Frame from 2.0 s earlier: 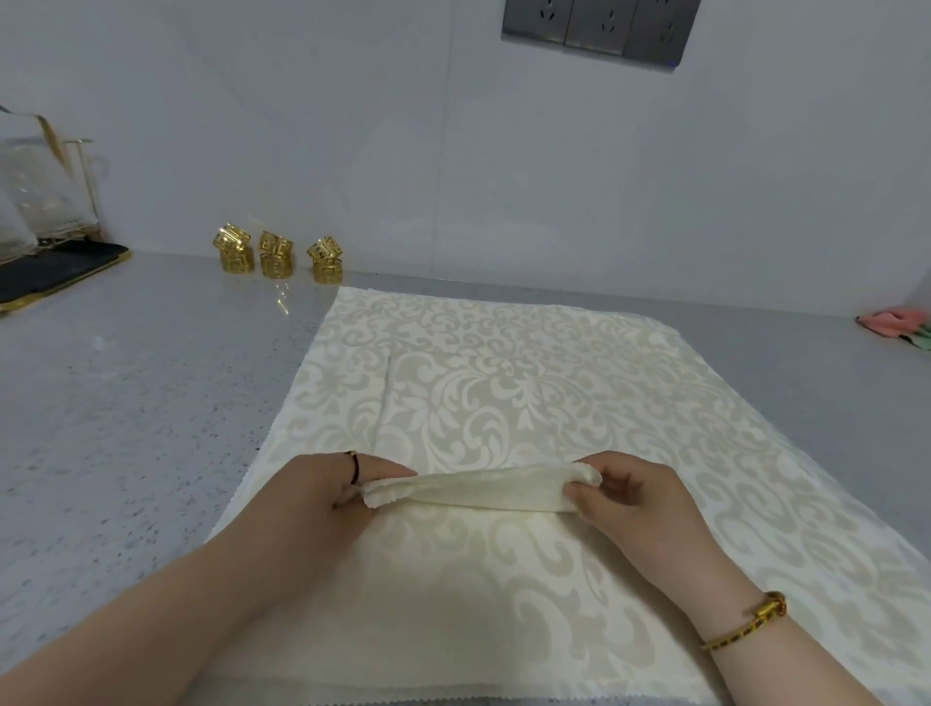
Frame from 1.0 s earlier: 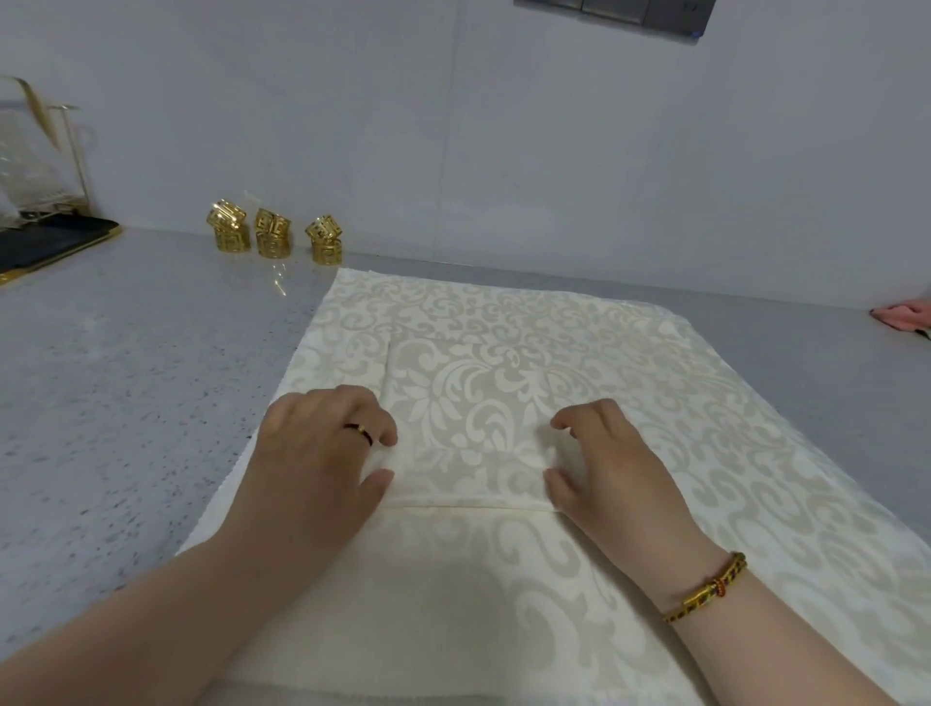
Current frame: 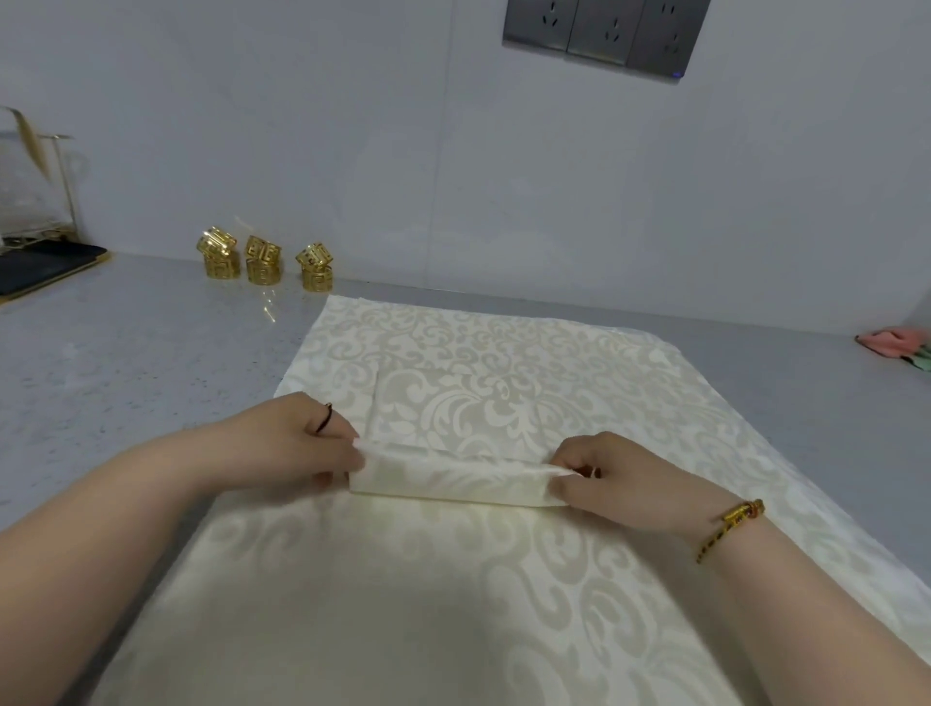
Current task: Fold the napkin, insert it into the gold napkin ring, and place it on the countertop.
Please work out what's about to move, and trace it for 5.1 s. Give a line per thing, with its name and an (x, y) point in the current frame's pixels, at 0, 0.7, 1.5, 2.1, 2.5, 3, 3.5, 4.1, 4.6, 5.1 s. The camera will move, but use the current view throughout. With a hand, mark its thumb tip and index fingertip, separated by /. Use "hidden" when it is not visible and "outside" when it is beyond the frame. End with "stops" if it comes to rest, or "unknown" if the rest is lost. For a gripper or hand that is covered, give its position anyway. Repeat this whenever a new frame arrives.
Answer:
cream patterned napkin: (457, 448) (452, 442) (454, 454) (450, 458) (451, 459) (452, 472) (454, 473) (456, 472) (484, 464) (507, 472)
left hand: (364, 458)/(346, 489) (382, 428)/(369, 410) (390, 436)/(391, 437) (396, 483)/(402, 430) (385, 480)/(413, 447) (391, 414)/(390, 397) (421, 466)/(437, 456) (408, 474)/(459, 429) (510, 472)/(518, 393) (530, 471)/(529, 452)
right hand: (531, 482)/(558, 500) (521, 444)/(537, 433) (533, 456)/(530, 462) (517, 459)/(507, 443) (511, 478)/(495, 442) (515, 441)/(531, 457) (506, 452)/(507, 445) (512, 483)/(507, 484) (515, 468)/(519, 467) (518, 470)/(542, 450)

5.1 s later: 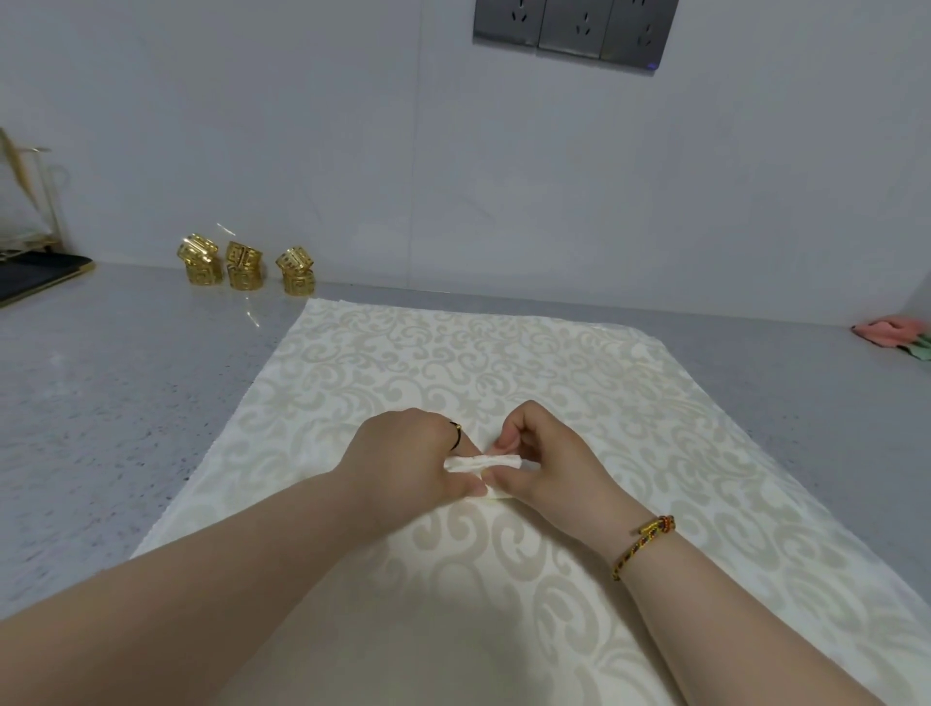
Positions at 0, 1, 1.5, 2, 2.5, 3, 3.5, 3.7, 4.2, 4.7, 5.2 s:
cream patterned napkin: (468, 469) (161, 412) (126, 402) (130, 405) (125, 399) (161, 416) (215, 415) (232, 414) (244, 430) (258, 440) (262, 445)
gold napkin ring: (294, 262) (294, 262) (294, 262) (284, 263) (308, 290) (354, 416) (376, 405) (356, 391) (347, 408) (332, 421) (338, 432)
left hand: (492, 467)/(494, 449) (257, 390)/(264, 380) (216, 353)/(237, 354) (202, 334)/(235, 355) (183, 364)/(222, 372) (248, 375)/(256, 358) (297, 374)/(288, 358) (322, 390)/(312, 365) (341, 441)/(324, 415) (357, 462)/(348, 360) (368, 445)/(365, 389)
right hand: (481, 466)/(500, 446) (396, 408)/(382, 410) (300, 268)/(294, 238) (295, 257)/(294, 256) (312, 286)/(312, 289) (358, 426)/(345, 414) (357, 410)/(385, 371) (332, 402)/(353, 378) (334, 431)/(342, 382) (312, 445)/(337, 408) (361, 419)/(366, 428)

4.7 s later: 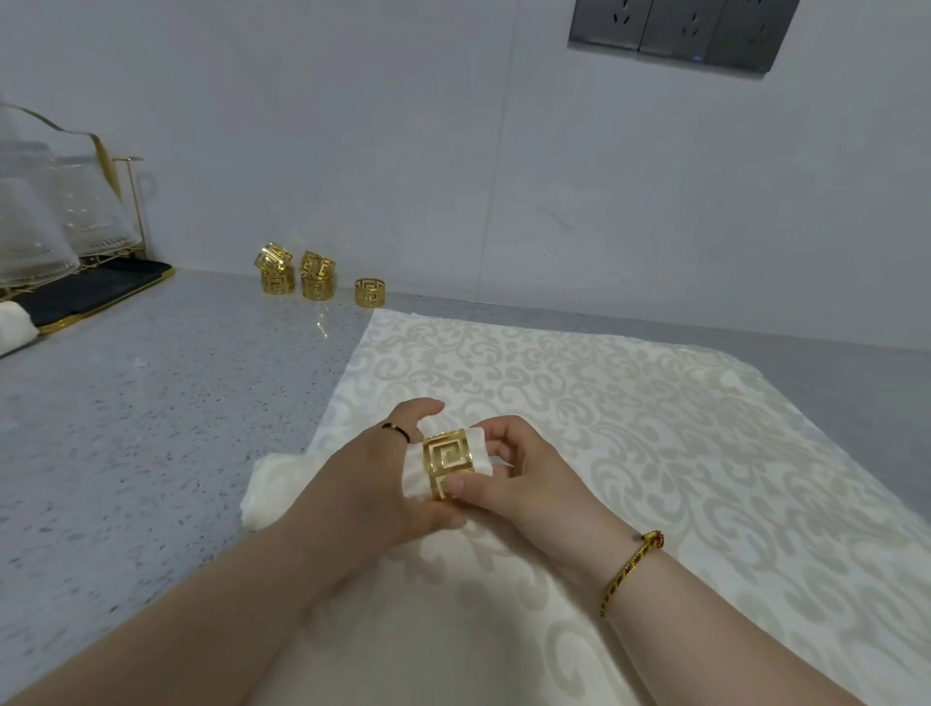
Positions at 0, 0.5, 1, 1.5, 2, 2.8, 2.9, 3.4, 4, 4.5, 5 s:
cream patterned napkin: (367, 476) (371, 481) (413, 461) (428, 473) (425, 474) (353, 453) (294, 441) (59, 398) (36, 379) (36, 374) (14, 354)
gold napkin ring: (448, 461) (450, 471) (429, 464) (439, 476) (438, 475) (350, 456) (276, 440) outside outside outside outside
left hand: (468, 505)/(457, 392) (483, 488)/(473, 423) (450, 479)/(446, 416) (434, 545)/(438, 410) (407, 516)/(420, 420) (264, 505)/(284, 428) (177, 480)/(203, 418) outside outside outside outside/(33, 446)
right hand: (429, 487)/(450, 445) (469, 456)/(481, 469) (516, 439)/(539, 452) (477, 461)/(485, 393) (440, 491)/(431, 421) (359, 500)/(350, 441) (287, 498)/(278, 438) outside outside/(13, 314) outside/(20, 356) (167, 497)/(194, 414)

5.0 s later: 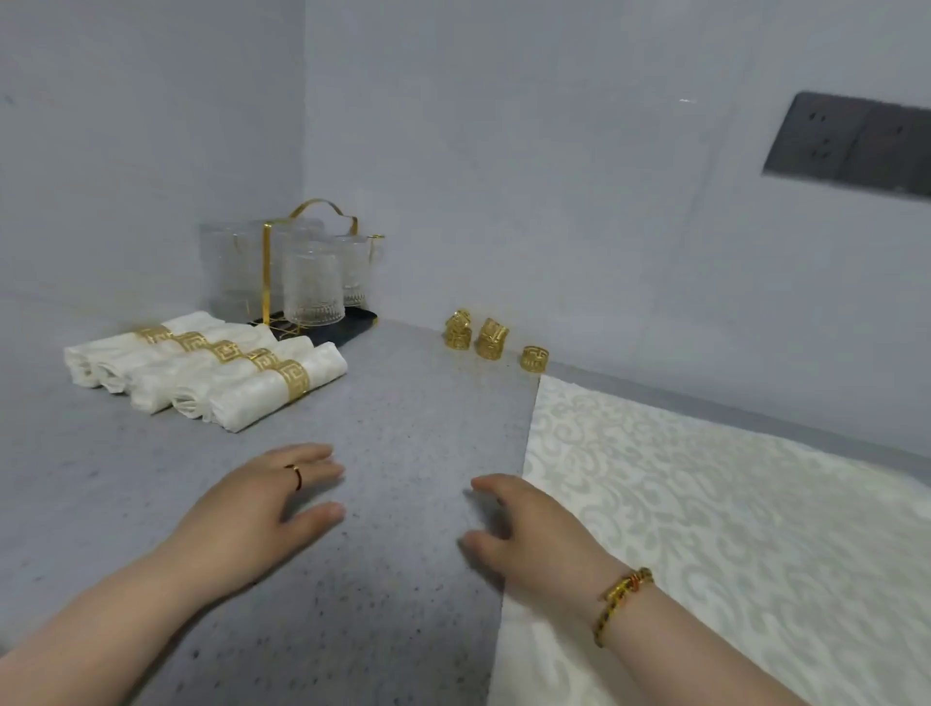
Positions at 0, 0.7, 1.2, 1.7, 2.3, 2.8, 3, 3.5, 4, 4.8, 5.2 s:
cream patterned napkin: (706, 517) (706, 517) (706, 517) (874, 641) (890, 650) (752, 568) (743, 552) (721, 534) (696, 536) (778, 539) (762, 542)
left hand: (348, 521)/(360, 452) outside outside (597, 603)/(620, 654) (592, 509)/(515, 510) (516, 490)/(491, 500) (536, 467)/(501, 463) (522, 445)/(494, 452) (740, 533)/(676, 468) (810, 656)/(731, 549) (759, 645)/(727, 551)
right hand: (455, 511)/(461, 449) outside/(608, 700) outside outside outside outside outside outside outside (835, 688)/(733, 558) outside/(875, 701)

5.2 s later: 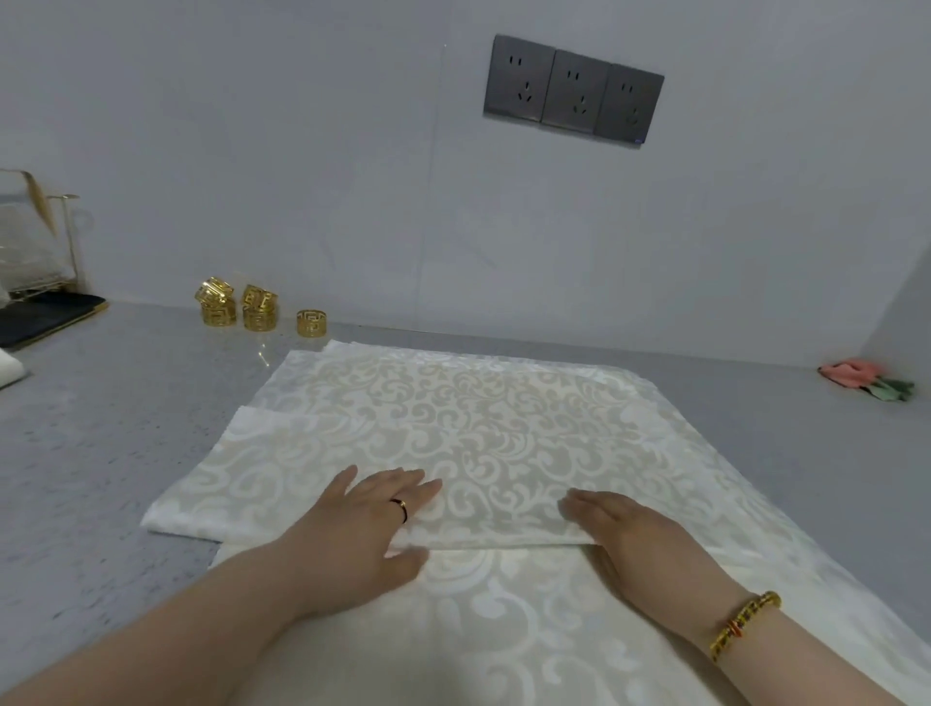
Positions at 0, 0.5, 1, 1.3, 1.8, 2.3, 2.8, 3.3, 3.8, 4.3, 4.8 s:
cream patterned napkin: (473, 451) (467, 474) (445, 464) (436, 466) (433, 467) (454, 473) (467, 537) (482, 530) (475, 523) (466, 530) (457, 528)
left hand: (442, 544)/(447, 467) (382, 614)/(400, 506) (418, 534)/(429, 454) (438, 526)/(431, 452) (433, 527)/(429, 456) (336, 487)/(342, 381) (225, 578)/(248, 584) (390, 473)/(382, 428) (423, 485)/(417, 440) (402, 478)/(397, 434) (298, 472)/(283, 425)
right hand: (599, 585)/(564, 553) (629, 620)/(587, 612) (527, 430)/(519, 417) (483, 389)/(488, 367) (487, 380)/(492, 383) (516, 452)/(526, 459) (565, 575)/(563, 595) (595, 594)/(577, 594) (554, 538)/(546, 543) (444, 489)/(464, 449) (553, 474)/(575, 430)

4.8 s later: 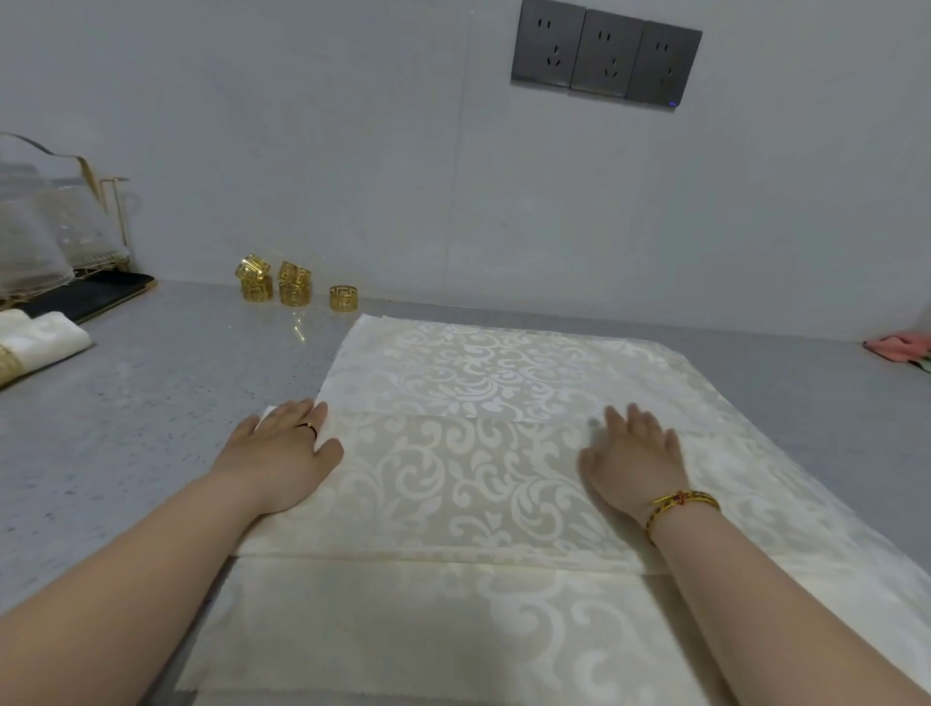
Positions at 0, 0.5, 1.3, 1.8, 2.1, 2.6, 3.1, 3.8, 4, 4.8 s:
cream patterned napkin: (487, 488) (484, 488) (490, 490) (483, 496) (485, 492) (595, 478) (626, 491) (622, 495) (633, 495) (556, 474)
left hand: (338, 432)/(323, 390) (335, 435)/(298, 396) (237, 483)/(228, 501) (266, 419)/(250, 415) (463, 337)/(451, 355) (571, 425)/(578, 412) (584, 585)/(575, 445) (573, 582)/(558, 538) (557, 563)/(551, 563) (522, 563)/(514, 563)
right hand: (581, 439)/(603, 397) (469, 471)/(473, 426) (468, 471)/(471, 427) (442, 466)/(435, 457) (496, 327)/(470, 359) (605, 442)/(643, 446) (707, 492)/(770, 485) (740, 463)/(743, 445) (705, 543)/(702, 510) (554, 592)/(575, 597)

